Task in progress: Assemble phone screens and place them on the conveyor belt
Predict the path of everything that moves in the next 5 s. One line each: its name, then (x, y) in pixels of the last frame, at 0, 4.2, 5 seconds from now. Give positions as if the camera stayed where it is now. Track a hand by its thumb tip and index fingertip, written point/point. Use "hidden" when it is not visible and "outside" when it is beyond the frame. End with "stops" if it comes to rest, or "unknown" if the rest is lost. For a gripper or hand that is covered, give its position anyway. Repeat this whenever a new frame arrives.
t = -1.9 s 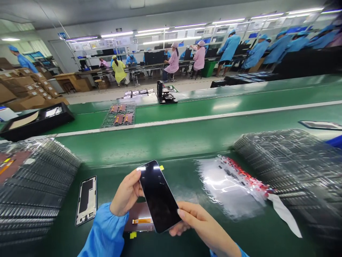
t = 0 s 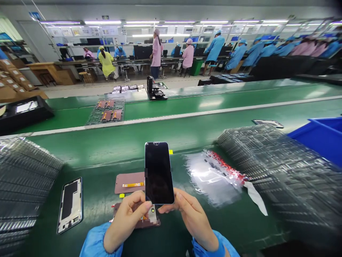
assembled phone with black screen: (159, 173) (64, 149) (64, 149)
phone screen with mauve back: hidden (144, 191) (188, 184)
left hand: (153, 202)/(146, 214) (139, 171)/(139, 174) (177, 159)/(178, 164)

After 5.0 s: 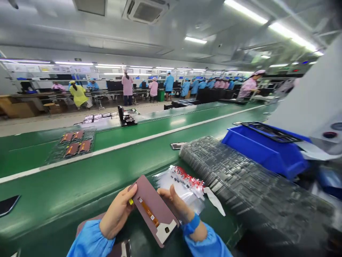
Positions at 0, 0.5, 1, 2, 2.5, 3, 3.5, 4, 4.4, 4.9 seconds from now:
phone screen with mauve back: (153, 211) (173, 182) (175, 174) (147, 233) (129, 256) outside outside outside outside outside
blue-edged phone frame: (178, 146) (178, 146) (171, 143) outside outside outside stops
left hand: (140, 187)/(143, 192) (164, 149)/(162, 148) (165, 145)/(163, 141) outside/(104, 222) outside/(108, 228) outside/(113, 225) outside/(114, 225) outside/(114, 226) outside/(113, 228) outside/(110, 230)
right hand: (170, 183)/(155, 197) (183, 175)/(160, 180) (187, 169)/(163, 175) outside/(142, 211) outside/(123, 234) outside/(118, 242) outside/(117, 243) outside/(115, 245) outside/(113, 247) outside/(113, 249)

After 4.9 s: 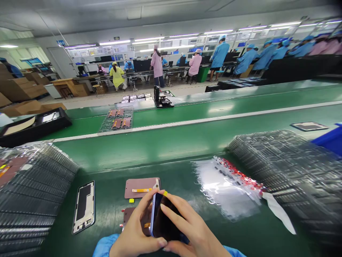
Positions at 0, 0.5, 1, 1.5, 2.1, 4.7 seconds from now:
phone screen with mauve back: (167, 218) (166, 218) (159, 209) (163, 191) (165, 188) (82, 161)
blue-edged phone frame: (157, 216) (154, 216) (161, 208) (167, 190) (169, 187) hidden
left hand: (165, 247)/(157, 191) (161, 247)/(157, 191) (141, 180)/(150, 175) (152, 197)/(159, 202) (162, 213)/(156, 220) (157, 208)/(160, 197)
right hand: (167, 246)/(162, 206) outside/(161, 206) (176, 208)/(164, 200) (178, 206)/(169, 204) (178, 202)/(169, 199) (176, 200)/(169, 195)

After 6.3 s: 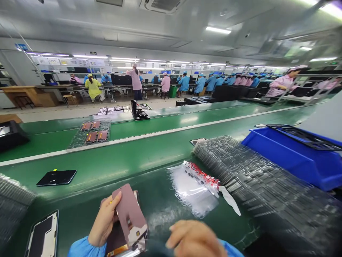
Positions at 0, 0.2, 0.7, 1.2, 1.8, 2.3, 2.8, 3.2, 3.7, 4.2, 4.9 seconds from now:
phone screen with mauve back: (130, 214) (127, 214) (114, 220) (114, 212) (121, 216) (121, 206) stops
phone screen with mauve back: outside outside outside outside outside (90, 208) (137, 225) (146, 226) (140, 224) (134, 201) (156, 191)
clear protective film: hidden (191, 205) (181, 187) hidden hidden hidden hidden hidden hidden hidden hidden
clear protective film: hidden hidden hidden hidden hidden hidden hidden hidden (137, 221) (166, 223) (183, 186)
left hand: (127, 193)/(126, 196) (120, 195)/(120, 196) (103, 211)/(100, 201) (57, 219)/(54, 205) outside (80, 212)/(90, 201) (133, 221)/(138, 209) (144, 224)/(150, 218) (137, 211)/(141, 215) (131, 180)/(131, 185) (146, 170)/(150, 173)

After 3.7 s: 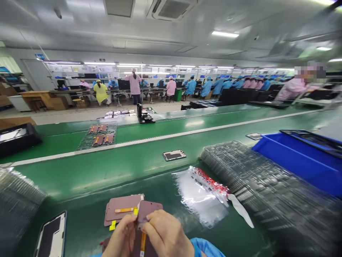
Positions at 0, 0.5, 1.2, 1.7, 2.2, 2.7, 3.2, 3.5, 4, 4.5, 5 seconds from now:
phone screen with mauve back: (146, 228) (140, 205) (162, 195) (185, 189) (182, 191) (174, 211) (159, 233) (156, 233) (154, 232) stops
blue-edged phone frame: (174, 155) (174, 155) (174, 155) (159, 157) (155, 171) (141, 221) (134, 228) (135, 227) (134, 227) (134, 226) (136, 223)
clear protective film: (143, 225) (173, 228) (190, 192) hidden hidden hidden hidden hidden hidden hidden hidden
left hand: (143, 214)/(146, 219) (137, 183)/(136, 188) (152, 173)/(155, 176) (156, 160)/(154, 155) unknown
right hand: (149, 233)/(143, 232) (195, 210)/(188, 211) (186, 176)/(182, 181) (191, 175)/(172, 176) (185, 177)/(172, 175) (181, 235)/(172, 196) outside/(154, 218) outside/(150, 219) outside/(148, 220) outside/(147, 221) outside/(145, 223)

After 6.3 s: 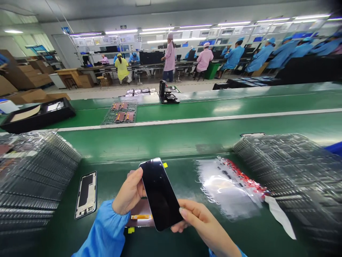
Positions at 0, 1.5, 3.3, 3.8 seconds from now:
phone screen with mauve back: (160, 194) (158, 190) (91, 153) (91, 153)
blue-edged phone frame: (160, 194) (158, 190) (91, 153) (91, 153)
phone screen with mauve back: (4, 150) (4, 150) hidden (123, 170)

